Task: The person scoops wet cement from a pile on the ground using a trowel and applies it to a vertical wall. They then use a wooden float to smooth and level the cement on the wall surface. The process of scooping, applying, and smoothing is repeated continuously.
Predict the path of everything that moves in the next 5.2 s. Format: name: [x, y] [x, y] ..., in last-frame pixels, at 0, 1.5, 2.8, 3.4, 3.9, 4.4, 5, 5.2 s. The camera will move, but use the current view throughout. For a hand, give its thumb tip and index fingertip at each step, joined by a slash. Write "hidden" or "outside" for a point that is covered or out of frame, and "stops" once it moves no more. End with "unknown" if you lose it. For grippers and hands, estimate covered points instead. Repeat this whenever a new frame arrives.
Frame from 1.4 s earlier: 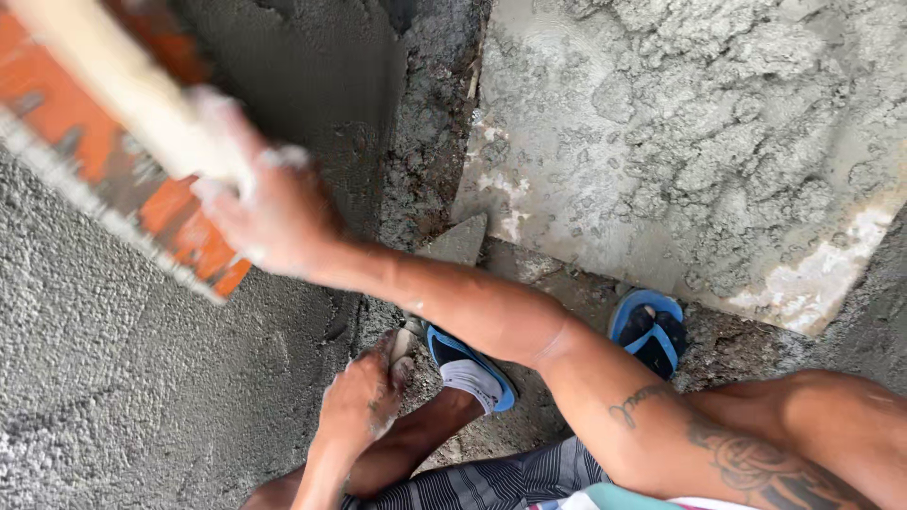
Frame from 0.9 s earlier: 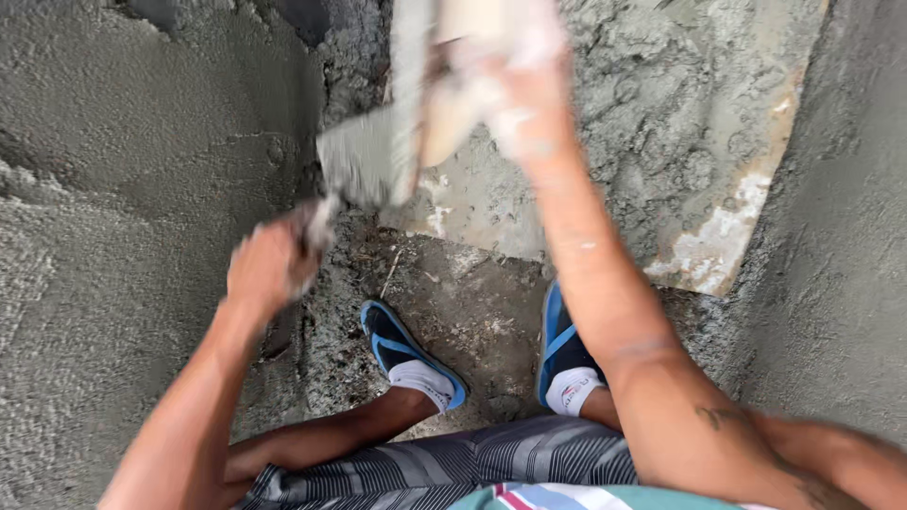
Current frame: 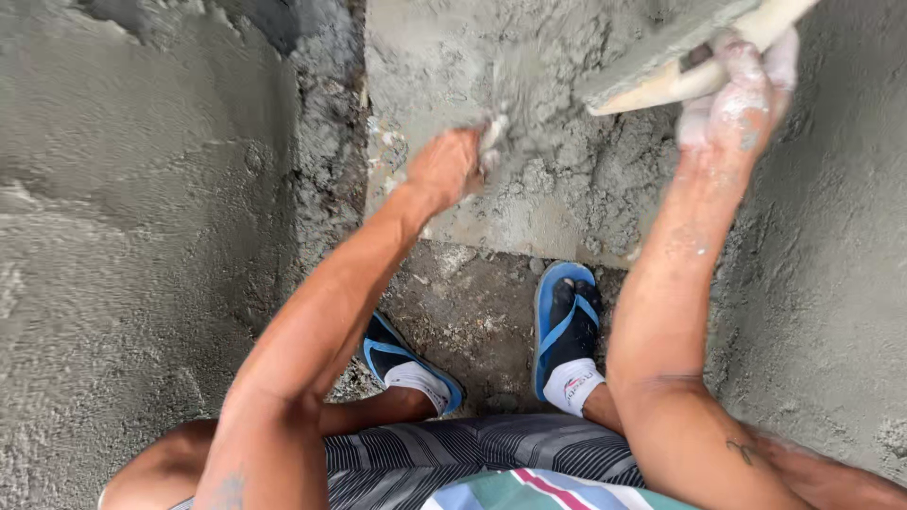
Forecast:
pointed metal trowel: [513, 99] [304, 302] [341, 338] [334, 349] [337, 356] [341, 347] [367, 330] [347, 315]
orange wooden float: [694, 60] [366, 97] [34, 255] [65, 252] [119, 263] [164, 190] outside outside
left hand: [479, 163]/[479, 131] [303, 396]/[292, 380] [328, 425]/[333, 424] [327, 424]/[336, 420] [324, 436]/[330, 439] [328, 435]/[337, 444] [365, 437]/[359, 424] [344, 423]/[332, 426]
right hand: [730, 55]/[761, 7] [372, 108]/[347, 79] [143, 283]/[105, 210] [113, 278]/[105, 200] [196, 293]/[174, 247] [185, 200]/[167, 139] outside [118, 404]/[80, 366]

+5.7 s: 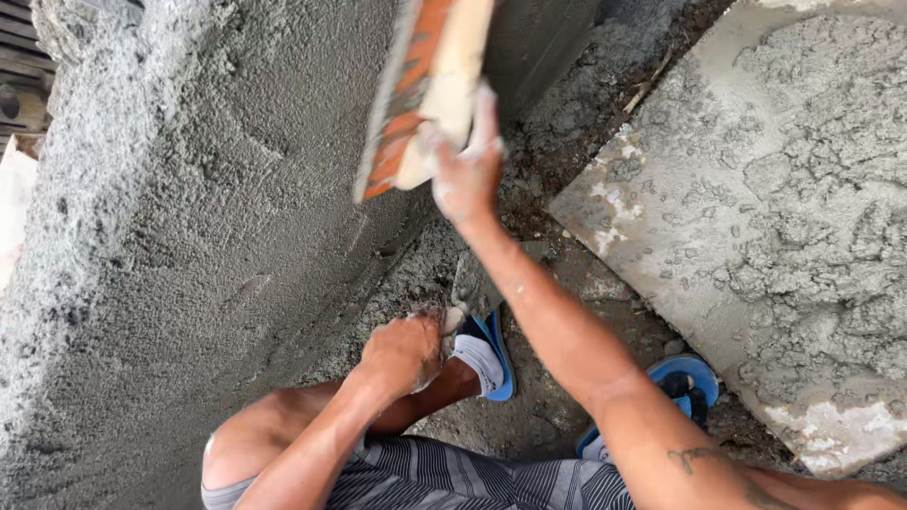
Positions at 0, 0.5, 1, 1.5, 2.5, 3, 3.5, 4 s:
pointed metal trowel: [475, 288] [473, 242] [806, 121] outside [648, 18] [523, 113] [495, 70] [445, 17]
orange wooden float: [428, 78] [472, 91] outside outside [681, 101] outside outside [662, 39]
left hand: [431, 341]/[421, 339] [425, 299]/[420, 280] [710, 145]/[723, 128] [750, 173]/[768, 143] [563, 192]/[564, 122] [500, 280]/[477, 220] [464, 249]/[450, 216] [467, 228]/[450, 195]
right hand: [428, 127]/[462, 79] [531, 162]/[585, 86] outside outside [676, 112]/[670, 95] outside [618, 27]/[642, 2] [664, 45]/[668, 36]

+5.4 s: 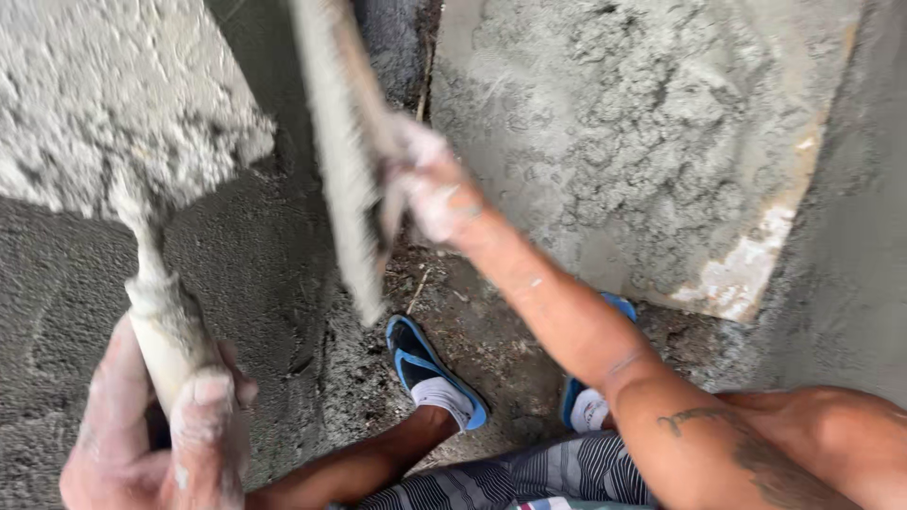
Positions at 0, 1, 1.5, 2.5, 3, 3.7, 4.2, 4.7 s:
pointed metal trowel: [120, 113] [601, 95] [681, 41] [325, 242] [362, 288] [314, 244] [313, 256] [321, 259]
orange wooden float: [354, 142] [841, 108] [743, 108] [398, 50] [328, 49] [261, 49] [153, 111] [314, 81]
left hand: [223, 359]/[163, 296] [545, 145]/[545, 131] [580, 130]/[574, 111] [336, 361]/[307, 343] [373, 404]/[342, 375] [308, 340]/[294, 322] [305, 346]/[296, 336] [300, 355]/[296, 355]
right hand: [393, 178]/[371, 120] [813, 133]/[830, 111] [737, 136]/[726, 111] [413, 62]/[394, 61] [333, 30]/[323, 4] [270, 58]/[260, 20] [247, 156]/[227, 91] [328, 116]/[325, 71]

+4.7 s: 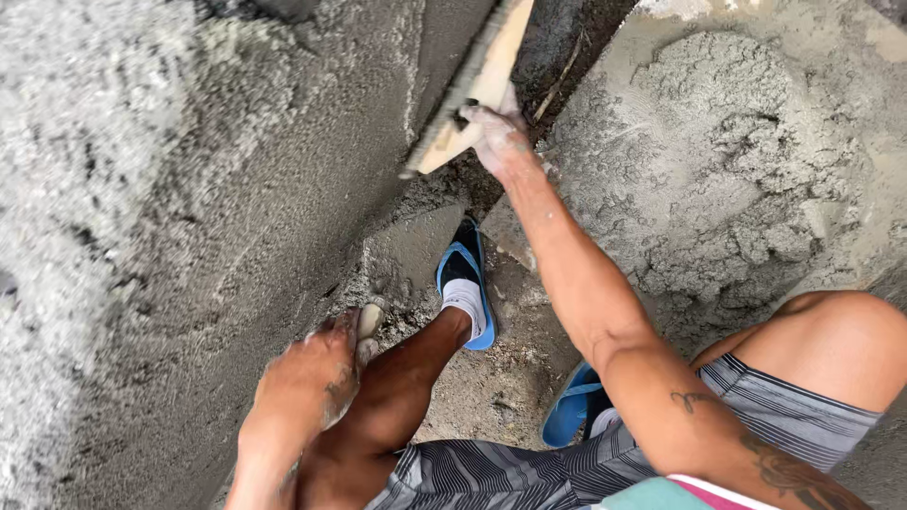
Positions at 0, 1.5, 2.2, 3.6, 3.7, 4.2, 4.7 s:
pointed metal trowel: [401, 259] [688, 299] [771, 240] [506, 257] [500, 258] [518, 255] [508, 279]
orange wooden float: [475, 78] outside [862, 303] [523, 40] [501, 61] [221, 145] [512, 73]
left hand: [342, 348]/[332, 340] [652, 315]/[649, 303] [646, 307]/[664, 263] [446, 367]/[434, 350] [449, 363]/[435, 337] [462, 361]/[447, 341] [463, 369]/[453, 329]
right hand: [470, 118]/[489, 73] outside [836, 323]/[827, 293] [549, 42]/outside [528, 70]/outside [354, 211]/[357, 119] [510, 102]/[538, 36]

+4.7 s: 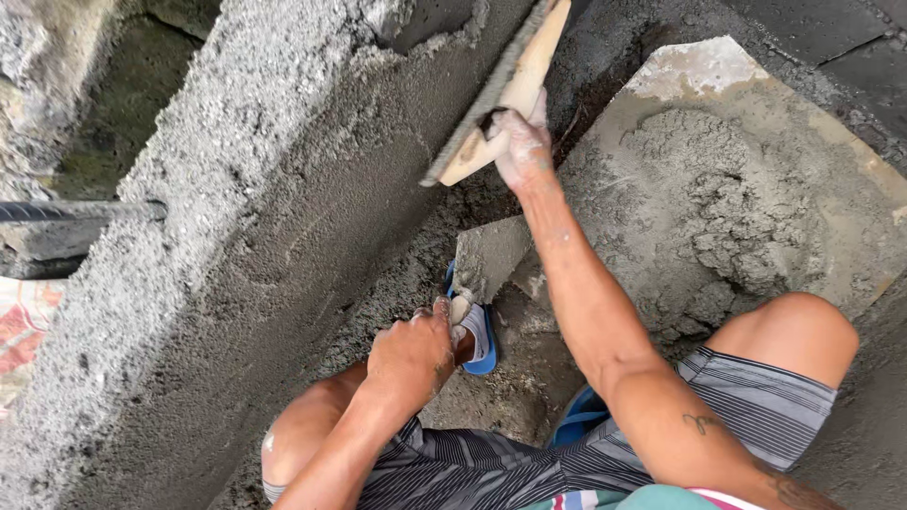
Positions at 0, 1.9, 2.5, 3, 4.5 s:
pointed metal trowel: [485, 259] [466, 275] [472, 254] [472, 295] [702, 333]
orange wooden float: [503, 92] [467, 124] [331, 143] [544, 155] [747, 312]
left hand: [438, 332]/[432, 301] [432, 331]/[431, 308] [443, 331]/[441, 318] [457, 329]/[453, 314] [573, 358]/[615, 330]
right hand: [500, 113]/[527, 67] [458, 177]/[510, 129] [343, 224]/[364, 179] [567, 191]/[574, 130] [720, 315]/[693, 288]

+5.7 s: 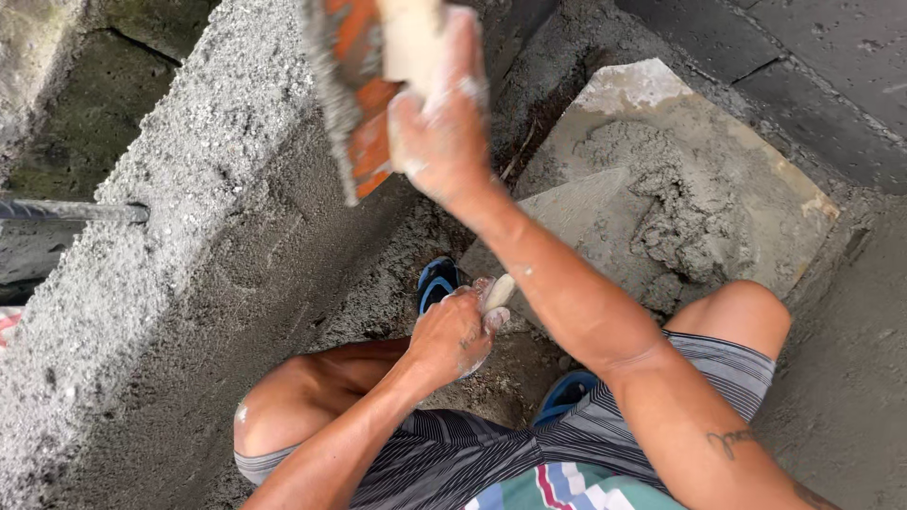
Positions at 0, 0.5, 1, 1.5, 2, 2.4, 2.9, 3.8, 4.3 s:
pointed metal trowel: [560, 227] [498, 261] [508, 252] [520, 255] [511, 261] [514, 254] [502, 273] [666, 250] [698, 241]
orange wooden float: [383, 71] [471, 113] [465, 83] [254, 178] [503, 72] [377, 104] [204, 313] [888, 384] [685, 304]
left hand: [496, 318]/[487, 297] [472, 323]/[458, 309] [486, 315]/[469, 302] [461, 340]/[456, 342] [464, 331]/[455, 327] [453, 337]/[450, 318] [447, 348]/[432, 331] [626, 275]/[614, 264] [589, 287]/[601, 243]
right hand: [420, 93]/[440, 7] [459, 165]/[506, 98] [475, 99]/[528, 51] [345, 223]/[338, 173] [525, 46]/[540, 19] [402, 153]/[418, 105] [288, 307]/[272, 284] [863, 398]/outside [682, 312]/[665, 288]

